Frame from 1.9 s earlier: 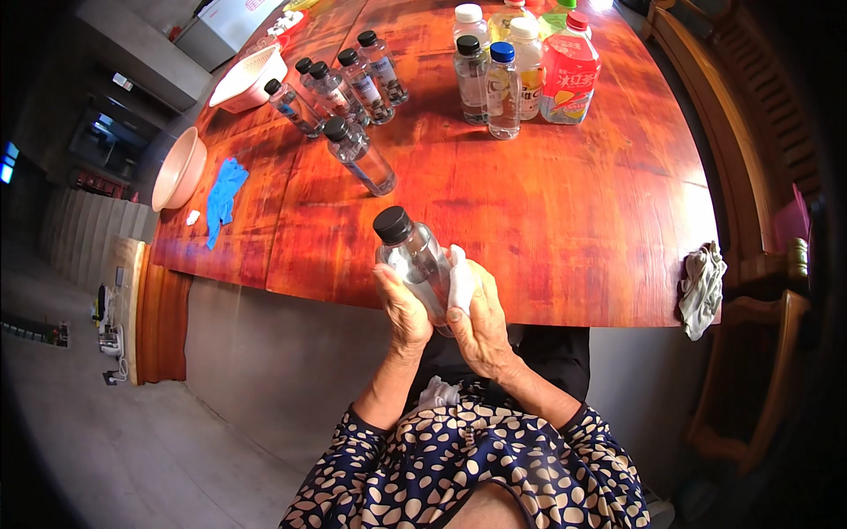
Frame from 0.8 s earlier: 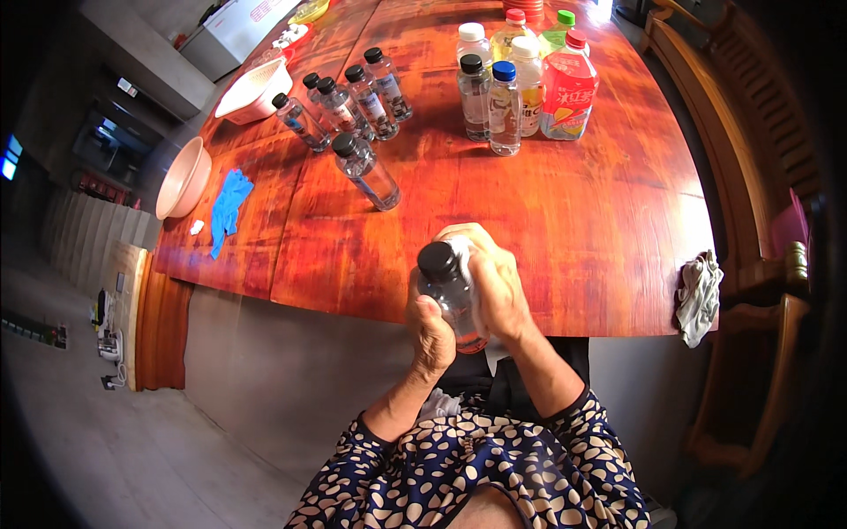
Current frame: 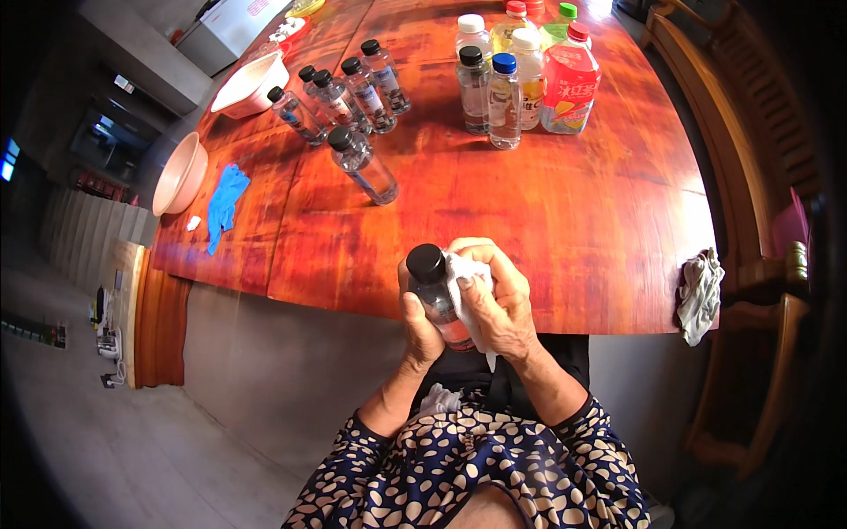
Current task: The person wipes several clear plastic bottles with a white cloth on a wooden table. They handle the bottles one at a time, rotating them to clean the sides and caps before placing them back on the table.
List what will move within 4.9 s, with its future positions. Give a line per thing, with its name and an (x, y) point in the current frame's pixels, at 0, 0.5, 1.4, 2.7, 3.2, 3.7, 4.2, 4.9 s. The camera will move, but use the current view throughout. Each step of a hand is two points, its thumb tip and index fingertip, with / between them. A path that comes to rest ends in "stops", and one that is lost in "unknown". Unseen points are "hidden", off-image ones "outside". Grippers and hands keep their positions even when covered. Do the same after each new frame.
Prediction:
clear bottle with black cap and white label: (441, 299) (467, 326) (416, 266) (412, 265) (440, 294) (416, 265) (407, 262) (436, 200)
white cloth: (467, 279) (475, 281) (448, 266) (450, 268) (451, 262) (435, 247) (462, 284) (480, 267)
left hand: (397, 294)/(431, 253) (420, 310)/(455, 259) (357, 275)/(402, 244) (347, 258)/(410, 246) (383, 276)/(436, 242) (364, 260)/(418, 229) (334, 261)/(370, 226) (459, 214)/(400, 178)
right hand: (462, 277)/(455, 266) (476, 278)/(447, 270) (449, 286)/(455, 256) (445, 289)/(455, 267) (454, 265)/(448, 242) (429, 278)/(444, 231) (474, 269)/(457, 257) (492, 243)/(469, 250)

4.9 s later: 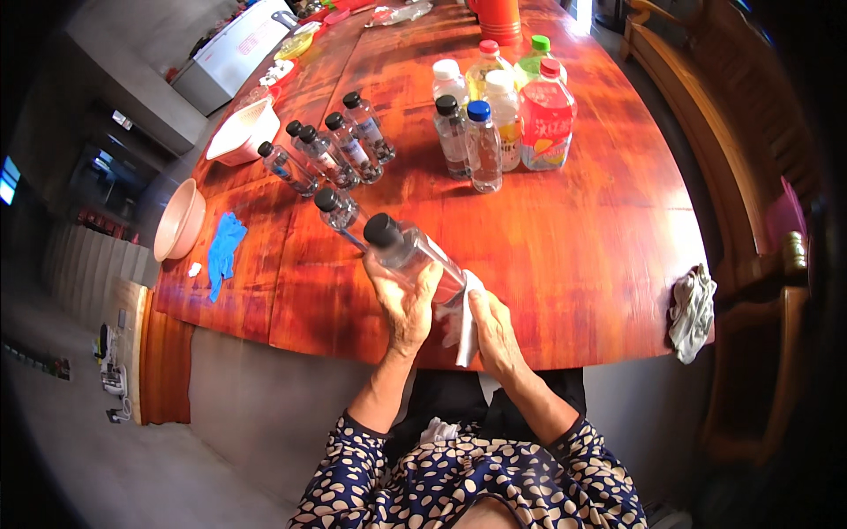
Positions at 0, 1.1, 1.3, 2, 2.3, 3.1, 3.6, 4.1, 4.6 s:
clear bottle with black cap and white label: (414, 259) (415, 126) stops
clear bottle with black cap and blue label: (344, 218) (344, 218) (344, 218) (344, 218) (344, 218) (413, 285) (441, 310) (429, 299) (429, 296)
white cloth: (466, 312) (479, 300) (482, 301) (486, 306) (478, 288) (450, 276) (460, 286) (445, 292) (456, 295)
left hand: (439, 266)/(382, 235) (443, 134)/(410, 121) (446, 139)/(413, 123) (471, 222)/(432, 205) (378, 230)/(324, 234) (419, 292)/(404, 256) (416, 322)/(429, 281) (402, 313)/(430, 281) (395, 298)/(422, 272)
right hand: (476, 289)/(455, 296) (476, 316)/(483, 290) (478, 317)/(483, 291) (481, 309)/(484, 286) (486, 299)/(484, 279) (457, 296)/(456, 272) (455, 273)/(449, 271) (442, 315)/(450, 305) (456, 314)/(462, 299)

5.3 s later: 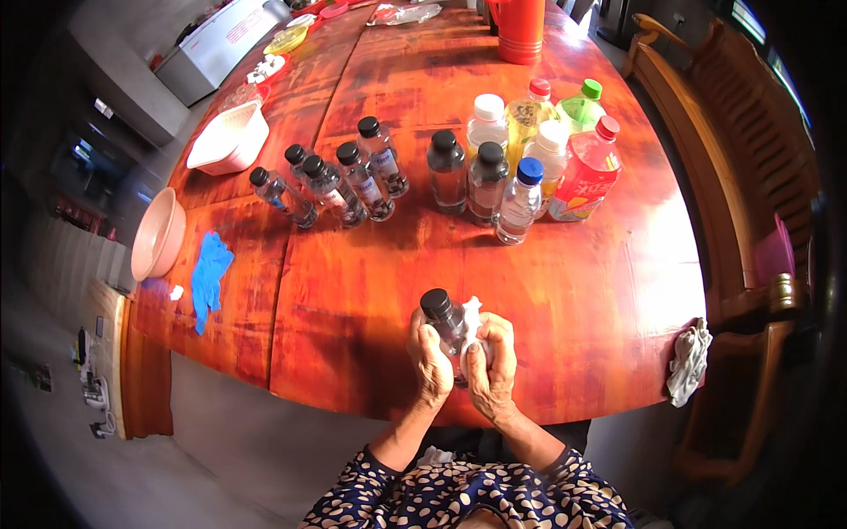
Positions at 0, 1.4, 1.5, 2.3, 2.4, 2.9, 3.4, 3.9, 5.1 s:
clear bottle with black cap and blue label: (447, 325) (452, 359) (451, 358) (406, 331) (390, 343) (378, 354) (381, 350) hidden (387, 356)
white cloth: (472, 327) (477, 372) (476, 369) (430, 336) (415, 343) (393, 367) (386, 332) (367, 364) (401, 361)
left hand: (417, 324)/(438, 305) (434, 358)/(443, 328) (431, 358)/(444, 329) (376, 315)/(398, 309) (361, 324)/(387, 317) (343, 336)/(383, 327) (345, 332)/(379, 323) (367, 336)/(395, 332) (358, 337)/(388, 336)
right hand: (474, 342)/(480, 330) (473, 365)/(480, 347) (472, 366)/(479, 348) (425, 337)/(429, 320) (412, 340)/(413, 324) (388, 369)/(397, 359) (395, 333)/(395, 319) (385, 379)/(379, 362) (404, 365)/(394, 338)

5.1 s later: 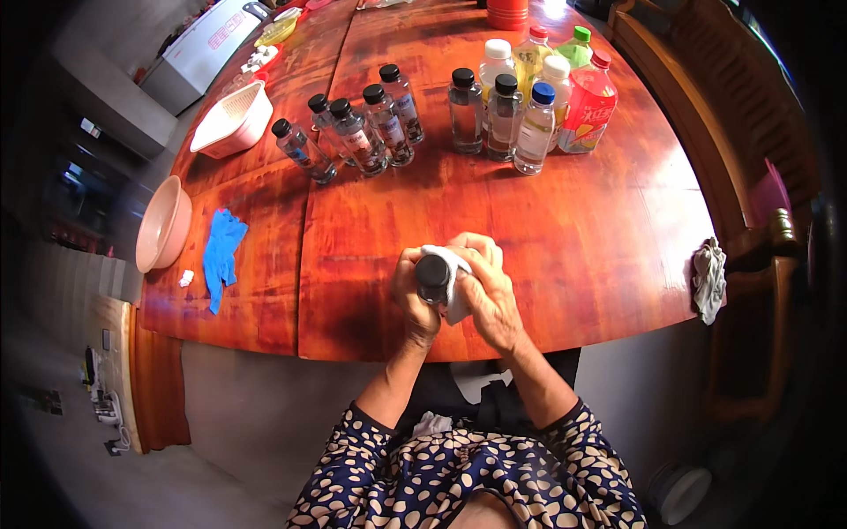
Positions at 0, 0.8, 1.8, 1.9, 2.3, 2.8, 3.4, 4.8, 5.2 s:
clear bottle with black cap and blue label: (434, 282) (429, 285) (438, 283) (437, 281) (434, 291) (450, 292) (443, 294) (455, 293) (454, 300)
white cloth: (454, 276) (461, 283) (496, 226) (460, 228) (458, 267) (423, 255) (460, 281) (496, 287) (448, 267)
left hand: (403, 264)/(432, 263) (392, 267)/(424, 266) (372, 264)/(412, 237) (391, 267)/(410, 240) (426, 281)/(411, 250) (432, 279)/(408, 237) (440, 281)/(415, 231) (442, 279)/(434, 259) (435, 292)/(427, 255)
right hand: (458, 279)/(443, 254) (461, 311)/(458, 277) (496, 251)/(503, 227) (462, 262)/(463, 233) (459, 312)/(449, 272) (453, 271)/(425, 262) (477, 300)/(462, 268) (492, 318)/(497, 294) (460, 300)/(453, 271)

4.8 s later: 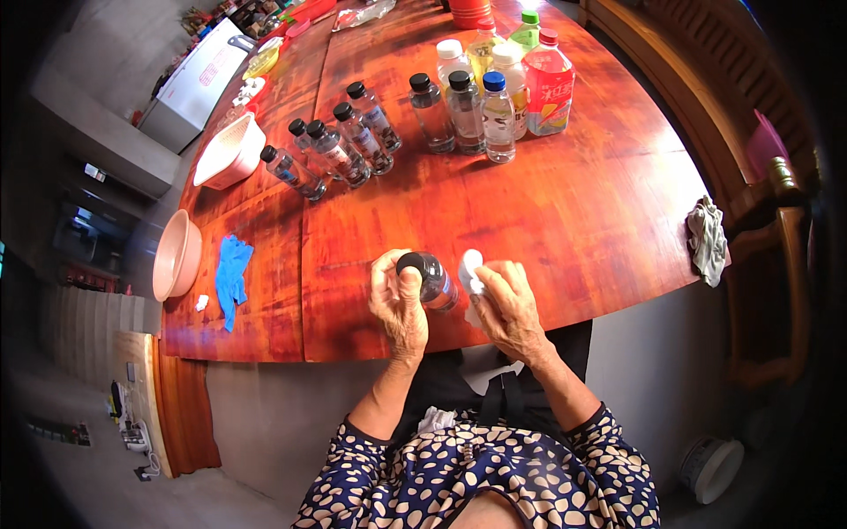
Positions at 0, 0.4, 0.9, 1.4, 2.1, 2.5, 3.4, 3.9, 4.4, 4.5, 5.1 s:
clear bottle with black cap and blue label: (429, 282) (428, 289) (435, 290) (439, 290) (441, 289) (442, 290) (434, 285) (457, 317) (442, 317) (450, 325) (408, 292)
white cloth: (472, 274) (418, 258) (447, 270) (423, 266) (471, 290) (485, 276) (447, 277) (460, 278) (457, 304) (458, 285) (448, 304)
left hand: (409, 268)/(407, 254) (406, 281)/(400, 250) (414, 275)/(394, 242) (423, 280)/(401, 228) (421, 277)/(426, 246) (448, 304)/(411, 250) (431, 294)/(434, 261) (435, 327)/(450, 279) (415, 336)/(443, 283) (421, 343)/(444, 284) (362, 307)/(414, 270)
right hand: (474, 305)/(473, 280) (433, 288)/(422, 261) (461, 290)/(445, 264) (448, 261)/(421, 267) (473, 296)/(477, 289) (484, 285)/(485, 262) (456, 289)/(456, 262) (461, 270)/(453, 263) (458, 303)/(452, 284) (463, 280)/(447, 279) (445, 327)/(451, 288)

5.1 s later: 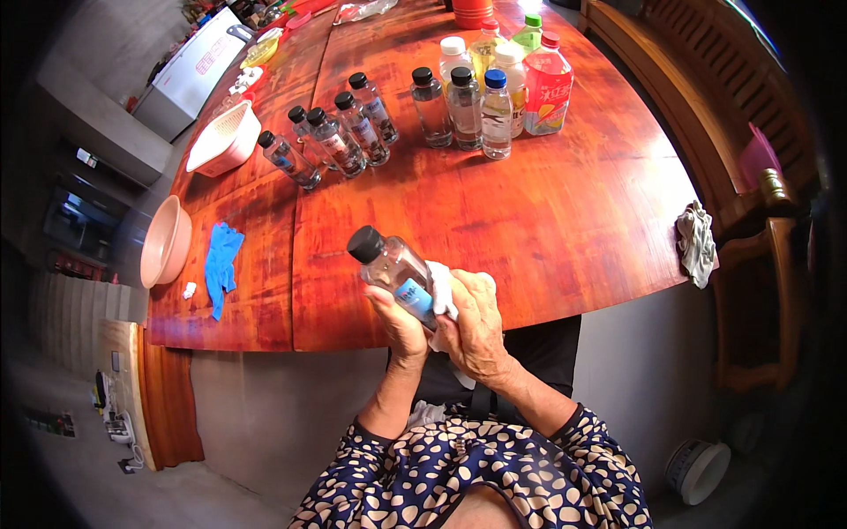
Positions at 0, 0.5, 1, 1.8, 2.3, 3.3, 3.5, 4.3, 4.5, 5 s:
clear bottle with black cap and blue label: (402, 279) (410, 261) (401, 268) (415, 280) (425, 299) (425, 310) (446, 327) (461, 341) (453, 327) (454, 318)
white cloth: (442, 292) (474, 297) (429, 293) (426, 289) (438, 271) (478, 267) (486, 267) (490, 284) (525, 285) (475, 290)
left hand: (357, 292)/(408, 258) (352, 272)/(386, 240) (361, 289)/(413, 261) (413, 308)/(429, 277) (375, 296)/(417, 263) (375, 283)/(438, 274) (414, 298)/(481, 303) (471, 351)/(463, 299) (466, 349)/(446, 296) (464, 346)/(448, 288)
right hand: (438, 316)/(446, 276) (452, 317)/(476, 277) (428, 311)/(434, 286) (434, 312)/(426, 285) (445, 267)/(437, 250) (487, 267)/(481, 253) (491, 269)/(486, 255) (492, 292)/(491, 275) (522, 283)/(529, 268) (479, 299)/(480, 282)

